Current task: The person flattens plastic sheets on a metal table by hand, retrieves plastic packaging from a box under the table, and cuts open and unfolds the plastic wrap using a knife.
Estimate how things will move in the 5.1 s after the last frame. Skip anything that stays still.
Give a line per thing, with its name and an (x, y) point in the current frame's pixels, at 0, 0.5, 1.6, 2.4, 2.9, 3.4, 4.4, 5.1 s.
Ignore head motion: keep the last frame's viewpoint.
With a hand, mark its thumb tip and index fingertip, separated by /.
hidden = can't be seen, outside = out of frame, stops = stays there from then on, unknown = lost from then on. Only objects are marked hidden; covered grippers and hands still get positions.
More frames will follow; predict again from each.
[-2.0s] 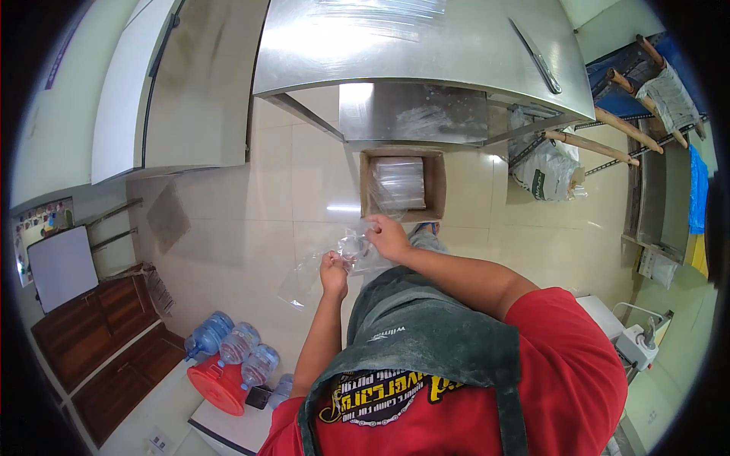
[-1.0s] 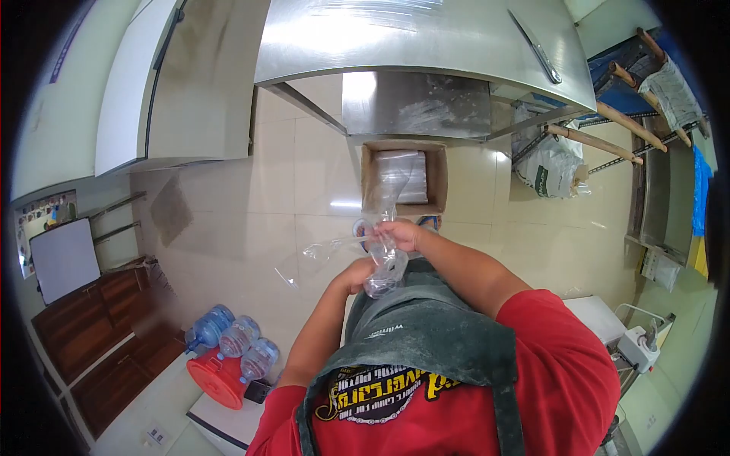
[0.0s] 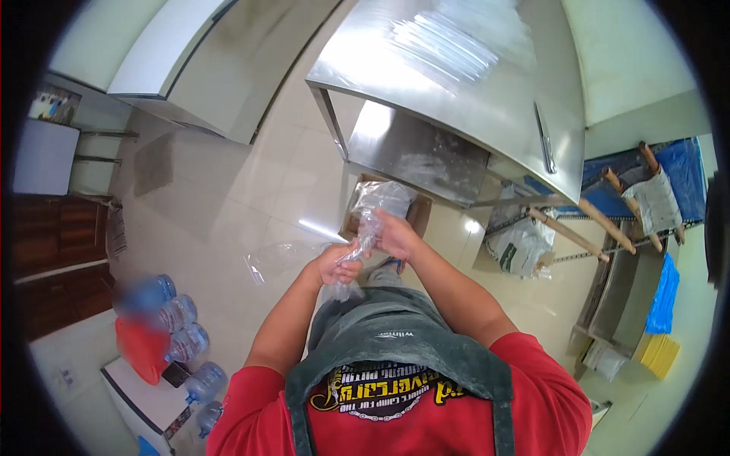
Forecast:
clear plastic wrap: (367, 228) (376, 216) (345, 225) (359, 230) (359, 229) (339, 251) (385, 237) (386, 245)
left hand: (354, 237)/(365, 254) (346, 252)/(340, 246) (317, 236)/(323, 243) (346, 252)/(351, 249) (312, 231)/(323, 234) (310, 224)/(318, 238) (337, 249)/(343, 249) (367, 255)/(361, 250)
right hand: (374, 214)/(370, 217) (397, 187)/(390, 197) (366, 214)/(369, 213) (366, 241)/(362, 246) (395, 245)/(387, 250) (351, 271)/(351, 268) (419, 255)/(412, 250) (400, 270)/(400, 275)

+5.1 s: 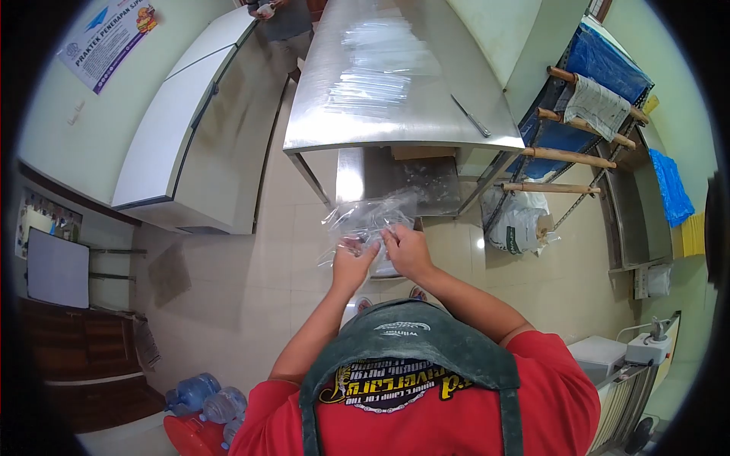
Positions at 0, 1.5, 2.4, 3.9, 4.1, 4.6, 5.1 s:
clear plastic wrap: (370, 223) (404, 188) (385, 202) (380, 208) (375, 206) (374, 217) (386, 213)
left hand: (360, 239)/(356, 239) (366, 264)/(363, 254) (372, 247)/(374, 240) (371, 249)/(367, 240) (367, 244)/(363, 242) (371, 247)/(356, 227) (363, 242)/(369, 246)
right hand: (384, 233)/(388, 241) (403, 200)/(402, 206) (390, 216)/(391, 219) (396, 206)/(398, 210) (392, 207)/(394, 212) (393, 210)/(394, 202) (406, 200)/(402, 194)

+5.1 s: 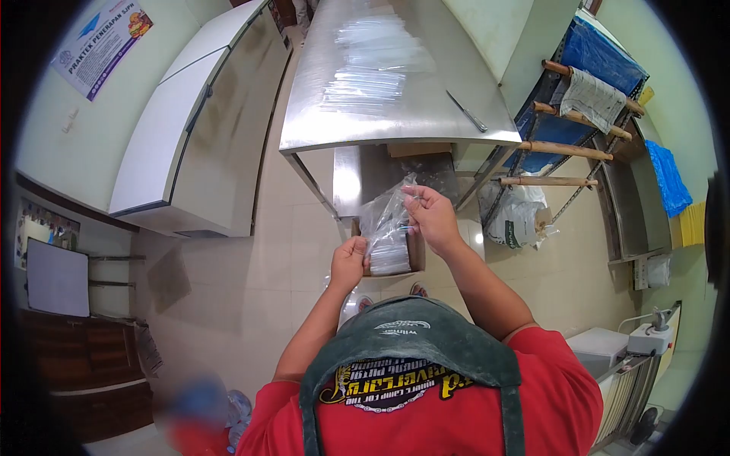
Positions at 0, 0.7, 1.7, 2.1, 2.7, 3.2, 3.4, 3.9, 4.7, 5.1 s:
clear plastic wrap: (387, 212) (402, 196) (373, 200) (378, 188) (380, 202) (382, 196) (384, 199) (340, 196) (342, 184) (380, 152)
left hand: (364, 242)/(370, 246) (357, 286)/(355, 287) (335, 203)/(349, 219) (344, 212)/(361, 215) (363, 219)/(367, 221) (352, 215)/(362, 227) (368, 222)/(380, 231) (336, 199)/(335, 195) (290, 162)/(315, 167) (332, 124)/(360, 123)
right hand: (407, 198)/(402, 193) (438, 175)/(431, 177) (392, 237)/(389, 226) (425, 184)/(416, 210) (384, 245)/(385, 238) (403, 215)/(407, 226) (398, 209)/(403, 222) (379, 258)/(376, 255) (449, 271)/(438, 265) (420, 172)/(379, 165)

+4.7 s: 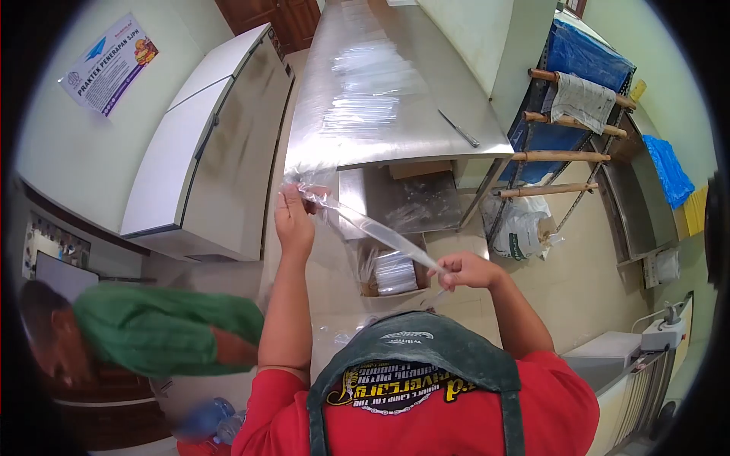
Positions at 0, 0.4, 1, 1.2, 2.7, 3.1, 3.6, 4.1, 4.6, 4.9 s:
clear plastic wrap: (336, 203) (362, 171) (336, 199) (370, 164) (346, 191) (362, 226) (354, 232) (362, 243) (366, 240) (373, 245)
left hand: (289, 185)/(312, 188) (318, 149)/(344, 146) (308, 164)/(323, 165) (377, 233)/(369, 222) (342, 233)/(309, 218) (329, 249)/(345, 244) (330, 237)/(338, 237) (335, 251)/(345, 248) (333, 247)/(345, 238) (392, 282)/(382, 277)
right hand: (442, 279)/(432, 275) (397, 185)/(363, 182) (345, 207)/(344, 202) (359, 171)/(364, 167) (313, 203)/(325, 203) (344, 215)/(351, 225) (362, 242)/(370, 251) (386, 254)/(386, 259) (396, 252)/(394, 260) (395, 229)/(392, 237)

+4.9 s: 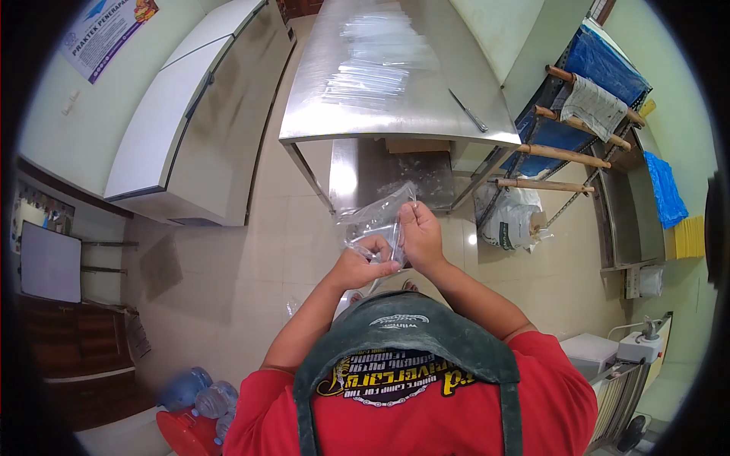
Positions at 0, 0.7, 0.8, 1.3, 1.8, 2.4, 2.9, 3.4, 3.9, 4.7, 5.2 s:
clear plastic wrap: (376, 222) (395, 181) (388, 178) (385, 191) (365, 204) (427, 150) (383, 165) (411, 121) (328, 182) (363, 220) (347, 227)
left hand: (393, 264)/(383, 257) (368, 232)/(365, 227) (359, 225)/(366, 229) (370, 234)/(364, 225) (368, 238)/(378, 257) (279, 300)/(271, 297) (224, 367)/(218, 368) (270, 399)/(271, 394) (297, 284)/(283, 265) (361, 266)/(353, 257) (316, 221)/(332, 232)
right hand: (403, 208)/(398, 216) (433, 151)/(423, 161) (424, 157)/(413, 163) (379, 186)/(393, 178) (362, 215)/(357, 193) (446, 114)/(465, 108) (400, 140)/(412, 130) (438, 75)/(453, 65) (320, 195)/(325, 172) (372, 215)/(365, 216) (367, 234)/(366, 242)

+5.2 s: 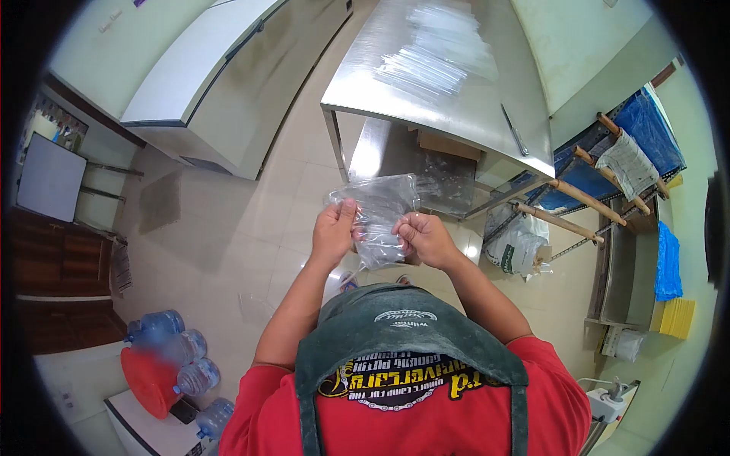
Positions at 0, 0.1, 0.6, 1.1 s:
clear plastic wrap: (379, 214) (379, 215) (387, 204) (388, 187)
left hand: (349, 199)/(361, 214) (349, 194)/(359, 210) (389, 253)/(396, 238) (381, 213)/(384, 205)
right hand: (398, 227)/(394, 234) (400, 226)/(395, 233) (423, 192)/(411, 204) (403, 216)/(395, 216)

